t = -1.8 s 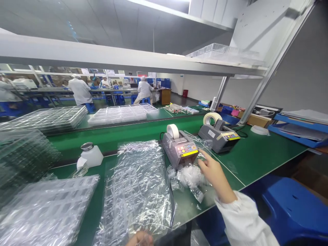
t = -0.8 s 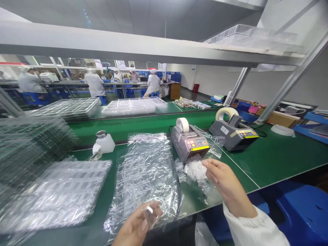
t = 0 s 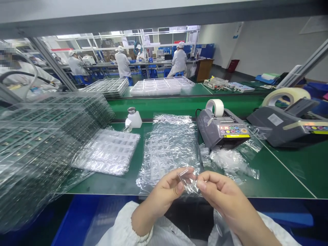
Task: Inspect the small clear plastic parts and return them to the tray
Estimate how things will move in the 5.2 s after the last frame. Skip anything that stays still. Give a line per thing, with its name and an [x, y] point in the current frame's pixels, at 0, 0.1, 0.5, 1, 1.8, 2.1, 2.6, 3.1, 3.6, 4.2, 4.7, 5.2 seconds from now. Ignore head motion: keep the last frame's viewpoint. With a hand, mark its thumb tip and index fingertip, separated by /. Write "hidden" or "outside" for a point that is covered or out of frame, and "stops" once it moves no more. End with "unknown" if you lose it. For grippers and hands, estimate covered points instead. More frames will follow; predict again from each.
small clear plastic part: [186, 178] [185, 178] [184, 176] [183, 170] [149, 106] [146, 108] [146, 108] [146, 108] [146, 108] [146, 108] [146, 108] hidden
small clear plastic part: hidden hidden hidden hidden hidden hidden hidden [190, 154] [149, 159] [155, 171] [161, 166] [174, 161]
piece of clear tape: hidden hidden hidden hidden hidden hidden hidden hidden hidden [232, 147] [231, 147] [235, 156]
left hand: [185, 184]/[190, 170] [185, 184]/[190, 170] [184, 183]/[191, 170] [181, 168]/[194, 169] [153, 105]/[149, 104] [167, 115]/[163, 117] [172, 130]/[171, 132] [184, 148]/[200, 152] [136, 146]/[154, 143] [143, 164]/[157, 159] [151, 161]/[163, 158] [165, 159]/[175, 154]
right hand: [198, 180]/[199, 190] [198, 180]/[198, 189] [195, 178]/[198, 188] [188, 177]/[183, 163] [196, 165]/[190, 157] [179, 164]/[181, 168] [183, 158]/[179, 164] [230, 137]/[226, 130] [249, 146]/[244, 132] [236, 144]/[233, 152] [235, 146]/[242, 157] [239, 152]/[238, 163]

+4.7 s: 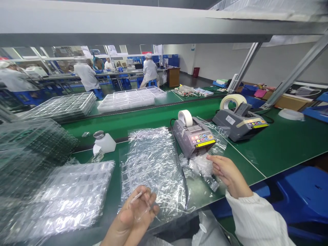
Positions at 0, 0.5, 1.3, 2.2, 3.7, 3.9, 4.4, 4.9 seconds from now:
small clear plastic part: [139, 204] [148, 194] [148, 207] [145, 204] [122, 121] [117, 124] [89, 136] [89, 136]
piece of clear tape: [204, 156] [206, 170] [165, 207] hidden hidden hidden hidden hidden
left hand: [122, 210]/[139, 194] [141, 197]/[154, 181] [149, 211]/[163, 186] [148, 201]/[162, 184] [129, 122]/[124, 121] [139, 125]/[137, 125] [144, 151]/[143, 151] [157, 170]/[169, 163]
right hand: [206, 155]/[214, 162] [208, 167]/[210, 175] [168, 204]/[173, 214] [172, 195]/[174, 194] [188, 186]/[183, 187] [169, 181]/[169, 186] [158, 174]/[158, 179] [166, 182]/[171, 192]

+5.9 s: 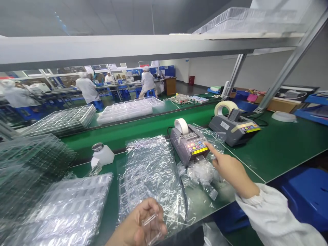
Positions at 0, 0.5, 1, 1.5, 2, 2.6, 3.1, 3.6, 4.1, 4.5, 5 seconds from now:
small clear plastic part: [152, 229] [144, 235] [145, 227] [138, 225] [132, 229] [136, 218] [143, 193] [128, 138] [115, 146] stops
small clear plastic part: hidden hidden hidden hidden hidden hidden hidden hidden hidden [147, 171] [156, 182]
piece of clear tape: hidden [202, 163] [202, 162] [168, 215] [163, 212] hidden hidden hidden hidden hidden hidden
left hand: [135, 233]/[155, 213] [129, 238]/[147, 219] [137, 224]/[152, 211] [149, 215]/[157, 192] [148, 221]/[156, 195] [147, 195]/[163, 191] [153, 180]/[164, 182] [131, 135]/[131, 137] [142, 150]/[140, 151] [143, 159]/[141, 159] [151, 189]/[166, 179]
right hand: [219, 161]/[209, 146] [205, 160]/[203, 166] [205, 161]/[213, 169] [170, 211]/[175, 222] [163, 212]/[166, 222] [163, 221]/[158, 192] [163, 210]/[156, 184] [175, 209]/[165, 195] [153, 179]/[154, 183] [155, 178]/[149, 181] [159, 184]/[161, 194]

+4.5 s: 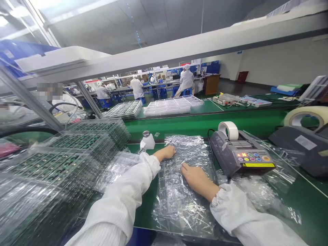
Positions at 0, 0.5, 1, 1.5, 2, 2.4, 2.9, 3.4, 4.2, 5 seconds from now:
small clear plastic part: [183, 164] [209, 188] [191, 172] [192, 195] [186, 200] [193, 199] [225, 201] [216, 208] [214, 205] [203, 163]
piece of clear tape: hidden hidden hidden hidden [254, 177] [255, 176] [233, 203] [212, 208] hidden hidden
left hand: [179, 152]/[177, 152] [197, 180]/[209, 177] [171, 166]/[183, 163] [170, 186]/[178, 177] [167, 194]/[173, 186] [173, 191]/[179, 184] [202, 195]/[207, 185] [202, 201]/[208, 189] [201, 187]/[213, 190] [185, 163]/[190, 167]
right hand: [190, 173]/[184, 174] [202, 179]/[204, 189] [281, 180]/[269, 157] [274, 180]/[271, 171] [259, 177]/[256, 184] [260, 177]/[262, 185] [243, 204]/[242, 213] [215, 207]/[219, 219] [212, 208]/[205, 194] [249, 185]/[247, 179]

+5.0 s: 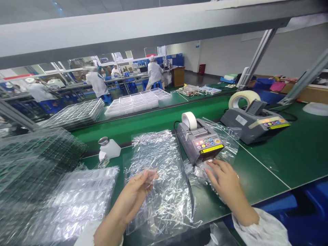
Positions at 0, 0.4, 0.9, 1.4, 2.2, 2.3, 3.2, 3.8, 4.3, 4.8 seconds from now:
small clear plastic part: [152, 176] [163, 174] [132, 140] [124, 128] [67, 155] [67, 155] [67, 155] [67, 155] [67, 155] hidden
small clear plastic part: hidden hidden hidden hidden [122, 185] [117, 194] hidden outside outside hidden
piece of clear tape: hidden hidden hidden hidden hidden hidden hidden [212, 166] [212, 162] [167, 231]
left hand: [148, 169]/[155, 171] [155, 166]/[163, 169] [138, 131]/[143, 137] [133, 126]/[129, 125] [146, 150]/[151, 153] [146, 151]/[153, 153] unknown
right hand: [208, 170]/[207, 163] [209, 167]/[207, 164] [216, 170]/[213, 169] [190, 188]/[186, 191] [154, 164]/[153, 170] [155, 165]/[155, 172] [233, 159]/[220, 143] [220, 165]/[213, 169] [213, 166]/[220, 173] [171, 226]/[177, 235]

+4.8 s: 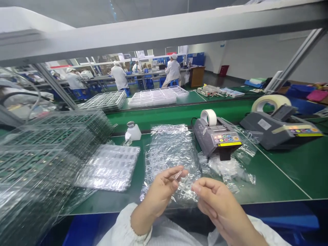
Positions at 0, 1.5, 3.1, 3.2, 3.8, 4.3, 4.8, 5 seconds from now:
small clear plastic part: [179, 178] [182, 173] [142, 117] [142, 117] [142, 117] hidden hidden hidden
small clear plastic part: hidden hidden hidden hidden [195, 180] [173, 178] [171, 186] [171, 185]
left hand: [178, 182]/[182, 168] [181, 175]/[192, 172] unknown
right hand: [194, 183]/[195, 194] [192, 185]/[186, 175] [173, 186]/[176, 194] [173, 186]/[176, 194] [198, 185]/[198, 195] [249, 156]/[238, 138] [234, 152]/[226, 159] [229, 152]/[226, 158]

